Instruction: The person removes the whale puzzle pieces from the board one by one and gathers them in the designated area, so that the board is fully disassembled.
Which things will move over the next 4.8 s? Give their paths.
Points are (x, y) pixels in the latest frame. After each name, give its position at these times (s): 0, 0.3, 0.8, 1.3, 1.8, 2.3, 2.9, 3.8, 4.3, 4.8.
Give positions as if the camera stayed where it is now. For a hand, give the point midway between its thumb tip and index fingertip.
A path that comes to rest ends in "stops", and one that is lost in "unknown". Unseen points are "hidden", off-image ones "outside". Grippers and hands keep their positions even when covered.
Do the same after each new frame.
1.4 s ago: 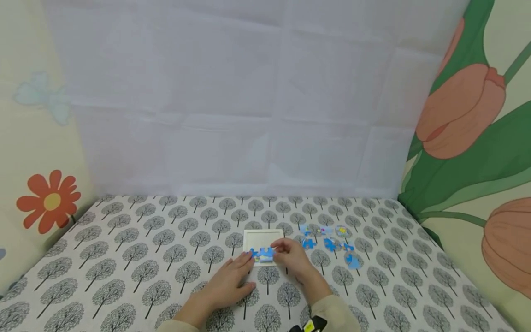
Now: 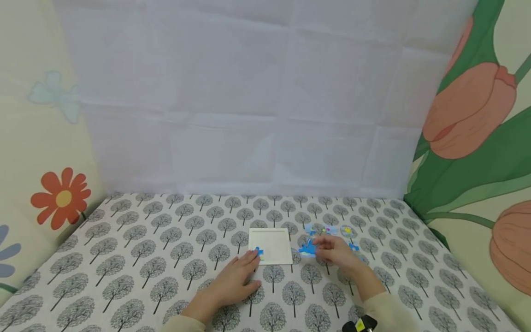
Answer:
blue jigsaw edge piece: (308, 250) (323, 253) (341, 255) (340, 258) stops
right hand: (295, 245) (310, 248) (328, 251) (328, 253) (328, 255) (327, 254) (327, 254) (326, 251) (326, 246) (313, 236)

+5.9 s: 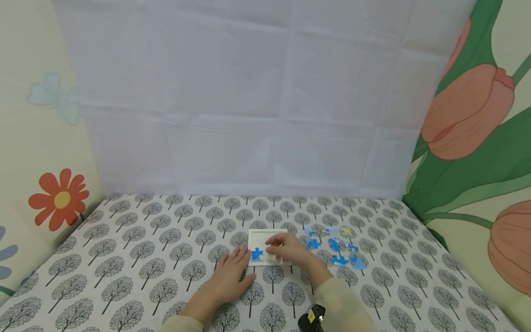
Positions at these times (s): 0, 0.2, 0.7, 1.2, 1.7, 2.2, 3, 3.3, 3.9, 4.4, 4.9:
blue jigsaw corner piece: (256, 254) (256, 254) (257, 254) (257, 254) (257, 252) (256, 252) (261, 252) (265, 250) (279, 247) (294, 245) (307, 245)
right hand: (249, 244) (246, 247) (244, 250) (244, 251) (245, 249) (244, 250) (248, 248) (252, 245) (266, 243) (281, 243) (293, 243)

